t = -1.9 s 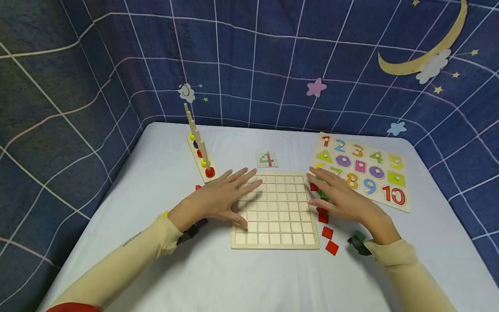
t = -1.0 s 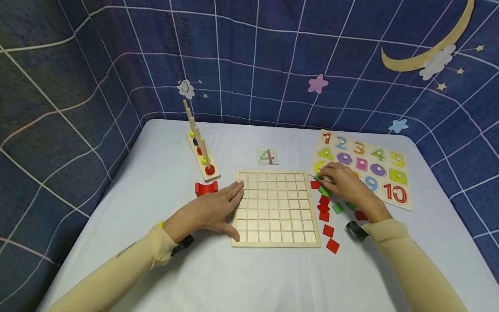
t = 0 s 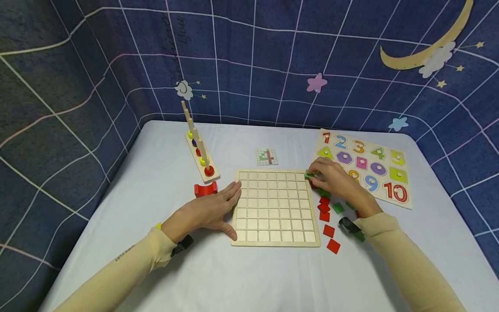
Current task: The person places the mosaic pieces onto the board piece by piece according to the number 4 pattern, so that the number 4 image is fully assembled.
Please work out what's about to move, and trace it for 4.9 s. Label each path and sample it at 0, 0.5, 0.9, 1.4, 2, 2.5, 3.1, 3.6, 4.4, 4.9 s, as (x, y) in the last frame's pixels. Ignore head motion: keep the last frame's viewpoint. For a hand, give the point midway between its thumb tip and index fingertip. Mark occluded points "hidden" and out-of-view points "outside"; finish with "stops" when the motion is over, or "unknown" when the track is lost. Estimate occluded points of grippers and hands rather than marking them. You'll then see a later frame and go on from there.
green square mosaic tile: (310, 176) (292, 177) (280, 177) stops
green square mosaic tile: hidden hidden hidden hidden hidden hidden hidden (331, 189) (327, 190) (313, 187)
right hand: (303, 177) (286, 179) (275, 179) (276, 178) (277, 180) (286, 179) (313, 185) (316, 191) (314, 192) (303, 190)

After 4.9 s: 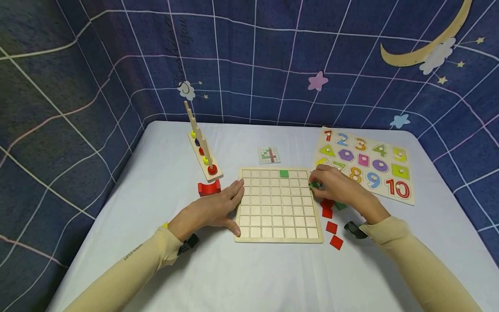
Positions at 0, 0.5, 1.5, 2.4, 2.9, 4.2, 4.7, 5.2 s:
green square mosaic tile: (315, 185) (287, 181) (274, 182) stops
lime green square mosaic tile: hidden hidden hidden hidden hidden (331, 190) (312, 184) (283, 185)
right hand: (305, 187) (279, 184) (269, 185) (279, 189) (302, 190) (323, 192) (305, 187) (277, 188)

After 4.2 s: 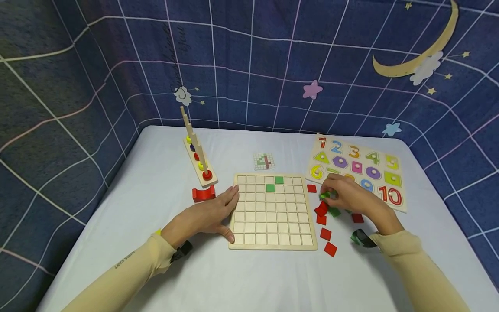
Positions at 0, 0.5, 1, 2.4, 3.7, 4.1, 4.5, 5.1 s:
lime green square mosaic tile: (325, 196) (307, 190) (278, 191) (262, 195) stops
right hand: (317, 198) (300, 192) (272, 194) (257, 200) (304, 195) (322, 191) (330, 194) (323, 191)

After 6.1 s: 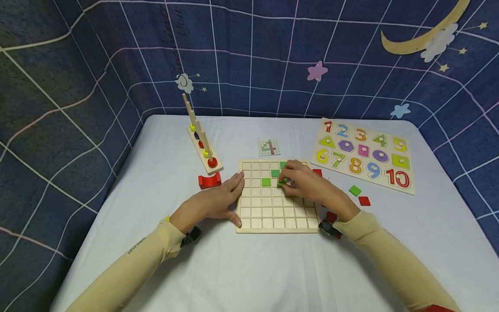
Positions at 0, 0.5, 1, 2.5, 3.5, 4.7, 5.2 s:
lime green square mosaic tile: (281, 184) (264, 188) (256, 192) stops
right hand: (277, 184) (258, 189) (251, 194) (252, 195) (276, 189) (331, 202) (332, 202)

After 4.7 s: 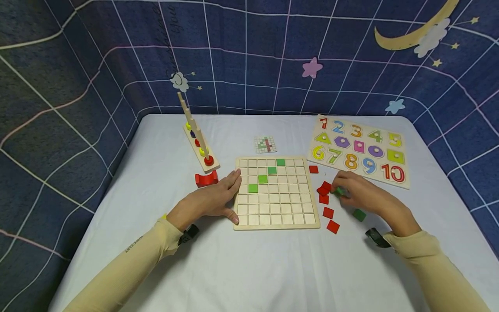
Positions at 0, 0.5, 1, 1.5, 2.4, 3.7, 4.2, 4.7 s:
green square mosaic tile: (339, 192) (339, 193) (329, 190) (305, 194) (255, 199) stops
right hand: (328, 198) (328, 198) (320, 195) (300, 196) (250, 200) (250, 204) (258, 201) (279, 198)

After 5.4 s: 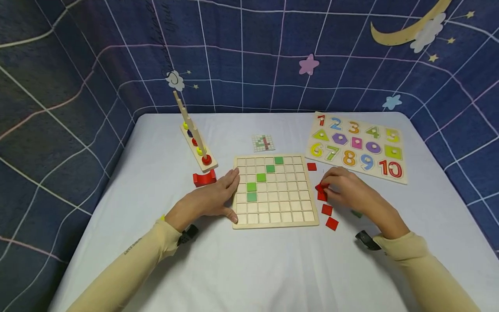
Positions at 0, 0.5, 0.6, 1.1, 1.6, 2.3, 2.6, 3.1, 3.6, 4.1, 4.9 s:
lime green square mosaic tile: (349, 182) (349, 182) (349, 182) (345, 184) (334, 183) (302, 191) (286, 192) (266, 196) stops
right hand: (318, 189) (343, 185) (343, 186) (338, 187) (325, 188) (297, 193) (282, 194) (261, 199) (258, 200) (258, 201) (272, 197)

